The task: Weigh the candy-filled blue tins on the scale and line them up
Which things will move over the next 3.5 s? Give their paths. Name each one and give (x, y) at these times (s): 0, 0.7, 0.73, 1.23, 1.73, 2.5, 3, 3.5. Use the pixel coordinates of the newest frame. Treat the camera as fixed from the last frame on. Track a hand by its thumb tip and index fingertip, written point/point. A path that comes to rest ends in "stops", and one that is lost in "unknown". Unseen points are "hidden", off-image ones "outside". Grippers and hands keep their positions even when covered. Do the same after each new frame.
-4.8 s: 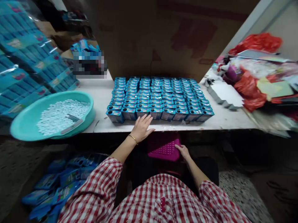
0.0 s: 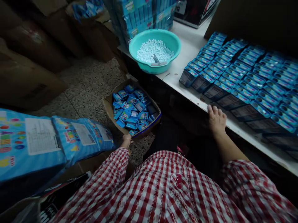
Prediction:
cardboard box of blue packets: (132, 110) (134, 114) (134, 115) (122, 126) (116, 128) hidden hidden hidden
teal basin of white candies: (155, 50) (155, 50) (155, 50) (155, 50) (155, 50) (159, 35) (178, 33) hidden
right hand: (209, 115)/(209, 105) (209, 116)/(209, 105) (209, 116)/(209, 105) (208, 116)/(209, 105) (205, 116)/(207, 105) (203, 122)/(205, 112) (220, 176)/(217, 175) outside

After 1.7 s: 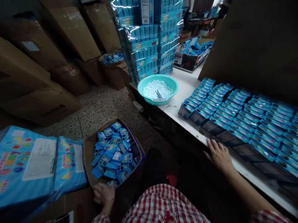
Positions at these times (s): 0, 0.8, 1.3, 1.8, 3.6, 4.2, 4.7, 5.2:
teal basin of white candies: (158, 89) (161, 81) (175, 81) hidden hidden hidden hidden hidden
left hand: (119, 171)/(111, 169) (155, 101)/(154, 100) (189, 126)/(184, 127) outside outside outside unknown
right hand: (207, 150)/(207, 138) (204, 156)/(206, 145) outside unknown

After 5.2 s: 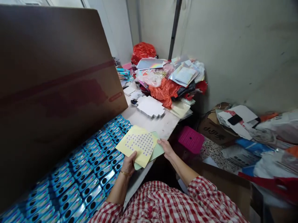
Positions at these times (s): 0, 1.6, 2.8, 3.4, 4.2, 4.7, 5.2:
pale green digital scale: (154, 149) (165, 121) hidden hidden hidden (161, 115) (152, 128)
yellow sticker sheet: (137, 145) (213, 84) (214, 83) (216, 79) hidden hidden hidden
holographic sheet packet: (183, 74) (183, 74) (174, 76) (166, 76) (173, 79) stops
left hand: (135, 150)/(135, 143) (163, 119)/(159, 119) (192, 76)/(191, 77) (189, 72)/(188, 73) (187, 78)/(187, 78) (182, 113)/(181, 113) (164, 147)/(160, 144)
right hand: (158, 140)/(156, 140) (214, 90)/(215, 89) (214, 87)/(213, 88) (217, 84)/(216, 84) unknown

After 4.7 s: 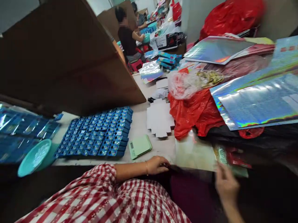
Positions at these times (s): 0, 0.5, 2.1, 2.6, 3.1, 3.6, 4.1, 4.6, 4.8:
pale green digital scale: (140, 146) (126, 148) hidden (59, 152) (57, 144) (55, 138) (63, 137) (65, 138) (65, 138)
left hand: (170, 173)/(172, 169) (112, 177)/(118, 169) (68, 179)/(69, 177) (27, 171)/(33, 172) (34, 173)/(35, 171) (18, 180)/(23, 179) (19, 176)/(24, 175) (40, 166)/(43, 161) (44, 165)/(47, 161)

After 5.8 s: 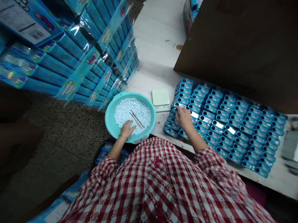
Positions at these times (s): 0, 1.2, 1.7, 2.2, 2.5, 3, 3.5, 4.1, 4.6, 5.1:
blue candy tin: (170, 131) (169, 130) (167, 132) (163, 95) (161, 96) (163, 95) (163, 95) (163, 95) (160, 71) (159, 70)
handful of white candies: hidden (130, 122) (126, 122) (123, 123) (127, 125) (135, 129) (136, 128) (139, 125) (131, 124) (135, 123)
left hand: (136, 126)/(134, 122) (133, 123)/(132, 122) (125, 117)/(127, 118) (121, 119)/(122, 120) (126, 121)/(127, 121) (137, 123)/(142, 120) (138, 123)/(140, 120) (139, 121)/(140, 119) (130, 121)/(131, 119) (135, 120)/(136, 118)
right hand: (176, 113)/(174, 108) (168, 134)/(168, 132) (169, 135)/(169, 135) (164, 96)/(163, 97) (159, 101)/(158, 99) (138, 128)/(137, 126) (141, 128)/(139, 127) (155, 107)/(152, 102) (161, 71)/(161, 67) (187, 79)/(185, 79)

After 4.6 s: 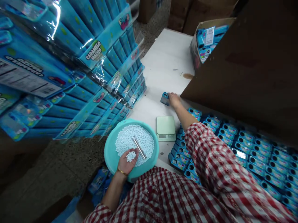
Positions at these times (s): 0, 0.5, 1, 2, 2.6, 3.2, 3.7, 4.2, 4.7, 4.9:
blue candy tin: (195, 113) (196, 110) (169, 117) (167, 126) stops
handful of white candies: (131, 156) (135, 155) (134, 160) (135, 157) (141, 159) (149, 144) (144, 148) (132, 153) stops
left hand: (130, 151)/(131, 150) (135, 150)/(137, 149) (134, 154)/(135, 153) (134, 151)/(137, 148) (144, 151)/(149, 146) (149, 138)/(153, 136) (144, 143)/(147, 138) (131, 148)/(134, 143) stops
right hand: (167, 99)/(167, 95) (194, 109)/(192, 108) (173, 113)/(172, 114) (184, 123)/(181, 121) (146, 159)/(143, 158) (162, 133)/(158, 130) (171, 123)/(166, 121) (179, 133)/(177, 131) (172, 129)/(169, 127) (167, 127)/(166, 127)

